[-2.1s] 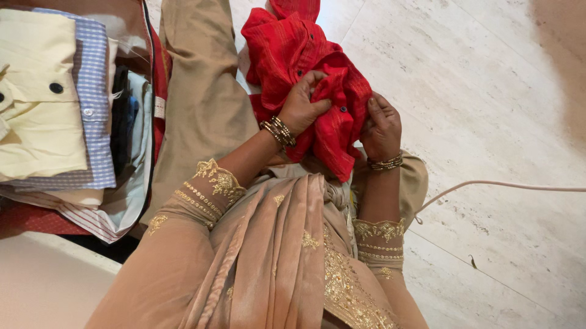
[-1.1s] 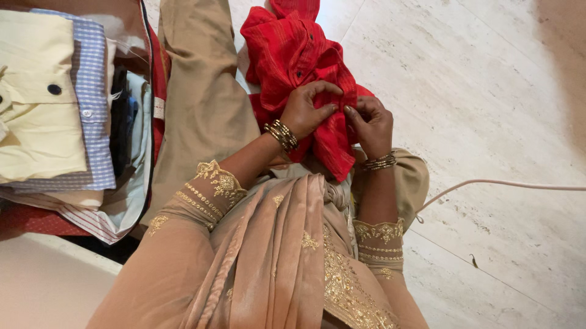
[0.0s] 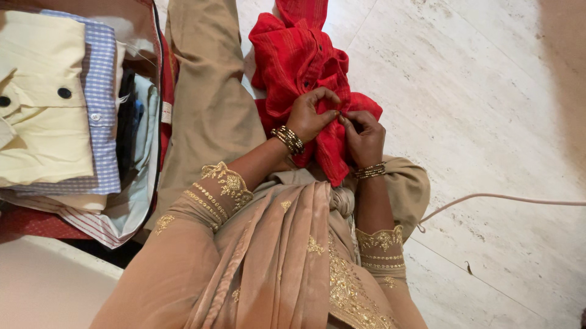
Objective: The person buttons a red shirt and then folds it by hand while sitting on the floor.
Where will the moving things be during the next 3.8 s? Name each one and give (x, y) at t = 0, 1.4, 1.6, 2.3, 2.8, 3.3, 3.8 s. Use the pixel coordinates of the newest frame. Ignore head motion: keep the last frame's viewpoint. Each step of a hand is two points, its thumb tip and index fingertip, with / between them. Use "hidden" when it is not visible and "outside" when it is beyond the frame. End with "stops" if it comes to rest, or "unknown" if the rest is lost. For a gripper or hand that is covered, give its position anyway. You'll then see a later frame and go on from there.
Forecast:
red striped shirt: (309, 86) (312, 81) (311, 82) (312, 90) (302, 88) (356, 43) (348, 73)
left hand: (336, 113)/(336, 103) (334, 118)/(330, 106) (335, 125)/(338, 109) (349, 189)/(353, 185) (334, 92)/(337, 70) outside (398, 2)/outside
right hand: (344, 119)/(346, 116) (340, 123)/(342, 120) (344, 127)/(343, 124) (325, 145)/(323, 132) (297, 163)/(292, 156) (347, 113)/(371, 82) (354, 88)/(377, 61)

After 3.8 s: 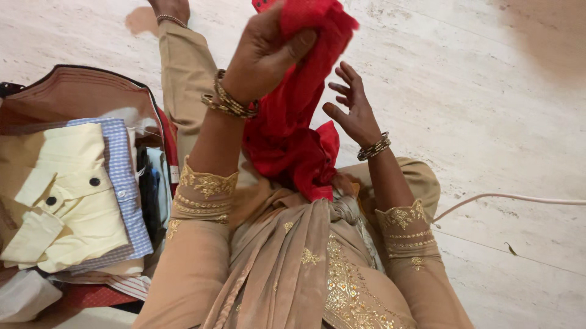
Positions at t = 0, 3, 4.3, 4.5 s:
red striped shirt: (293, 105) hidden (344, 66) (342, 65)
right hand: (326, 106)/(340, 75) (449, 53)/(481, 34) (416, 140)/(425, 146) (417, 105)/(421, 105)

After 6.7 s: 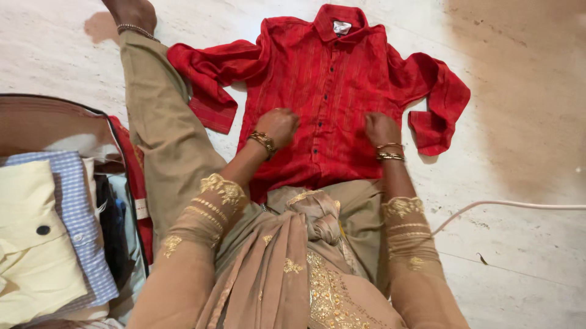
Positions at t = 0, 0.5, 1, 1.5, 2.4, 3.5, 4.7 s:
red striped shirt: (325, 102) (320, 98) (321, 96) (318, 107) (320, 97) (301, 108) (374, 40)
left hand: (296, 125)/(293, 122) (279, 102)/(266, 77) (268, 102)/(254, 80) (278, 103)/(273, 88) (289, 66)/(279, 39) (322, 122)/(315, 104) unknown
right hand: (365, 120)/(368, 120) (346, 101)/(366, 86) (341, 101)/(357, 86) (337, 103)/(349, 89) (332, 66)/(346, 47) (317, 123)/(314, 104) (436, 72)/(460, 50)

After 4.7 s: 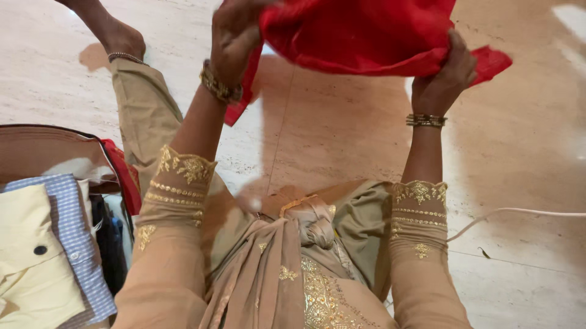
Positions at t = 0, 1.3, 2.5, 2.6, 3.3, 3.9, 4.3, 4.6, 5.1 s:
red striped shirt: (357, 32) (342, 80) (331, 82) (329, 82) (329, 100) (335, 92) (333, 97) (332, 93) (327, 90)
right hand: (425, 59)/(448, 34) (384, 134)/(397, 131) (414, 150)/(430, 147) (418, 153)/(430, 147) (355, 109)/(364, 93) (321, 118)/(327, 91) (410, 136)/(433, 120) (411, 143)/(436, 129) (355, 84)/(369, 63)

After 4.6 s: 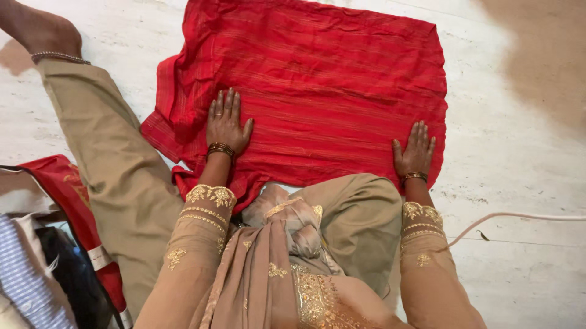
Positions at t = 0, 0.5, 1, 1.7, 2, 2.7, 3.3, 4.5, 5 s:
red striped shirt: (309, 96) (304, 93) (323, 79) (322, 77) (318, 85) (321, 110) (314, 105) (308, 107) (309, 109)
left hand: (251, 120)/(235, 92) (279, 77)/(272, 51) (277, 54)/(264, 28) (281, 35)/(270, 7) (282, 44)/(271, 18) (282, 142)/(271, 115) (291, 160)/(280, 132) (222, 151)/(198, 130) (227, 168)/(210, 144)
right hand: (395, 139)/(418, 123) (332, 84)/(345, 61) (402, 63)/(427, 53) (384, 31)/(408, 18) (406, 55)/(428, 46) (380, 159)/(401, 140) (369, 162)/(386, 141) (395, 153)/(421, 144) (353, 132)/(369, 123)

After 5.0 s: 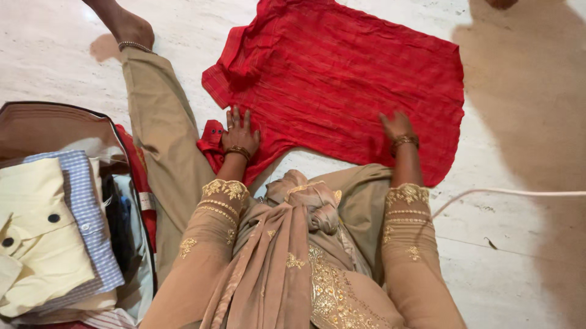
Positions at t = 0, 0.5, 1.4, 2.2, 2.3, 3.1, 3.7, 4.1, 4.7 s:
red striped shirt: (339, 87) (342, 97) (337, 93) (342, 91) (341, 91) (336, 97) (339, 101) (347, 94) (348, 86)
left hand: (258, 132)/(246, 108) (256, 136)/(251, 119) (242, 99)/(244, 100) (290, 92)/(284, 71) (291, 96)/(282, 74) (246, 177)/(235, 142) (215, 160)/(214, 148) (201, 111)/(201, 105) (257, 63)/(248, 44)
right hand: (377, 114)/(394, 110) (335, 127)/(344, 126) (393, 105)/(389, 111) (429, 131)/(460, 128) (409, 135)/(438, 124) (403, 181)/(424, 159) (427, 185)/(429, 179) (447, 168)/(450, 165) (450, 143)/(472, 140)

